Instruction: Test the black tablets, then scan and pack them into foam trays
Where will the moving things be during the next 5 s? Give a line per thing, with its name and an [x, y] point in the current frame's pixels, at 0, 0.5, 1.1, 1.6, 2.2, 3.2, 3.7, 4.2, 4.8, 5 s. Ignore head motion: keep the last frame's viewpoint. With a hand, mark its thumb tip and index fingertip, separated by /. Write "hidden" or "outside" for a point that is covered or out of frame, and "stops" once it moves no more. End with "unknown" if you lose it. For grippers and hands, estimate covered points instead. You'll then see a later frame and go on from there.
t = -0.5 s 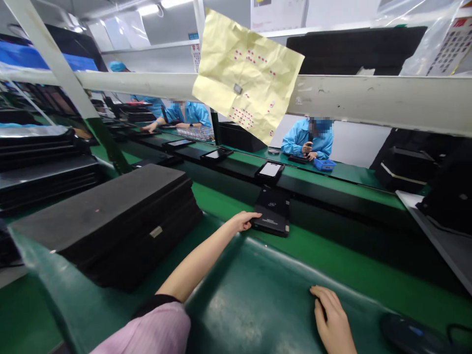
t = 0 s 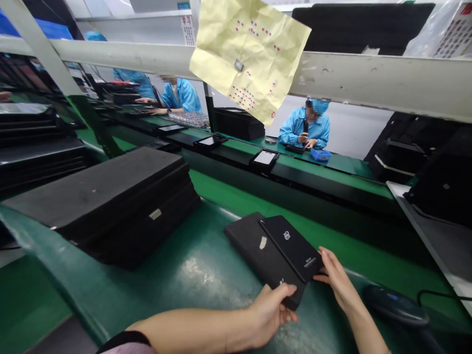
black tablet: [292, 247] [306, 282] [288, 294] [287, 294] [286, 292] [289, 291] [315, 268] [320, 301] [311, 270] [273, 252]
black foam pad: [262, 256] [267, 311] [286, 288] stops
left hand: [295, 290]/[291, 289] outside/[279, 332] [246, 271]/[253, 256] [268, 258]/[268, 255] [269, 258]/[273, 255] [266, 255]/[268, 251] [273, 241]/[280, 227] [282, 282]/[297, 238] [281, 255]/[287, 228] [259, 229]/[263, 226]
right hand: [323, 254]/[319, 250] [335, 281]/[332, 281] [324, 347]/[314, 329] [282, 264]/[278, 257] [281, 263]/[276, 256] [329, 299]/[330, 295] [361, 284]/[362, 270] [352, 291]/[349, 276] [355, 286]/[359, 274] [354, 266]/[362, 252]

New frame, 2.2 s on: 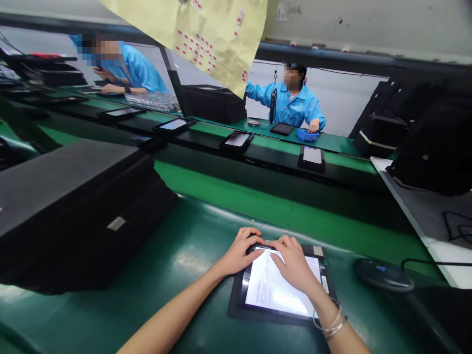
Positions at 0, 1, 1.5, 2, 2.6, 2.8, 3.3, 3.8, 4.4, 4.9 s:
black tablet: [282, 282] [284, 281] [311, 259] [318, 298] [307, 264] [263, 259] [263, 278] [256, 282] [249, 283] [250, 280]
left hand: [261, 251]/[265, 247] [258, 248]/[260, 243] [263, 240]/[270, 221] [275, 306]/[290, 242] [272, 263]/[277, 225] [242, 233]/[248, 228] [246, 259]/[254, 253] [240, 271]/[250, 250] [235, 268]/[245, 244] [239, 272]/[249, 246]
right hand: [274, 253]/[268, 247] [325, 282]/[325, 277] [356, 267]/[355, 250] [347, 274]/[343, 258] [351, 270]/[352, 255] [351, 253]/[358, 236] [201, 96]/[195, 58] [190, 61]/[192, 53] [252, 222]/[263, 238] [265, 261]/[270, 266]

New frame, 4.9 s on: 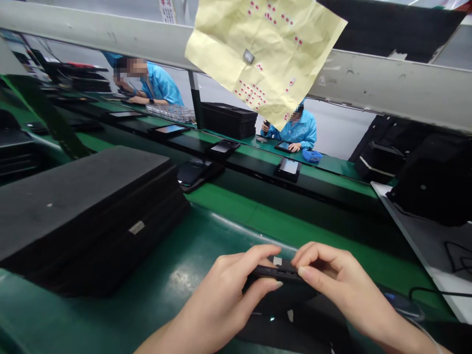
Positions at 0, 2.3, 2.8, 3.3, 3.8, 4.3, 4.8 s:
black tablet: [284, 287] hidden outside outside hidden hidden hidden
black foam pad: [295, 325] hidden outside outside hidden hidden hidden
black tablet: [192, 174] [192, 174] [207, 180] [215, 183] [260, 269] [337, 342] [320, 305]
black foam pad: [202, 177] [202, 177] [215, 186] [222, 191] [274, 273] [309, 304] [299, 293]
left hand: [271, 280]/[283, 255] [244, 202]/[242, 205] unknown

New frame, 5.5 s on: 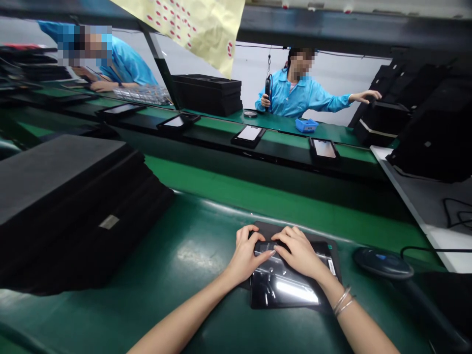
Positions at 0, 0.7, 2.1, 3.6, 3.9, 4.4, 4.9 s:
black tablet: [293, 275] [293, 275] [305, 254] [338, 295] [348, 301] [331, 308] [344, 275]
left hand: [270, 252]/[264, 242] [270, 253]/[267, 242] [257, 210]/[262, 192] unknown
right hand: [276, 246]/[271, 241] [277, 246]/[271, 243] [354, 242]/[354, 227] [378, 256]/[371, 235] [408, 273]/[402, 238] [444, 331]/[455, 282] outside/[364, 264]

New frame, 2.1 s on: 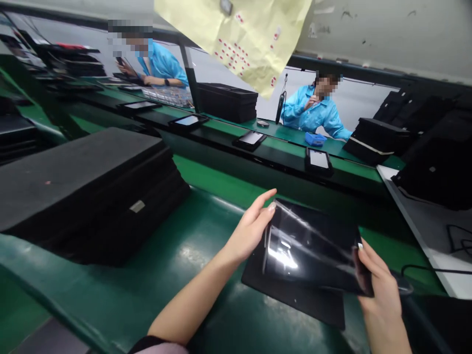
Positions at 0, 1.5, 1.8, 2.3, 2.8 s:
black tablet: [316, 248] [342, 295] [348, 301] [325, 306] [325, 271]
right hand: [356, 249]/[357, 237] [379, 263]/[373, 245] [405, 280]/[401, 249] [434, 331]/[448, 292] [400, 343]/[366, 264]

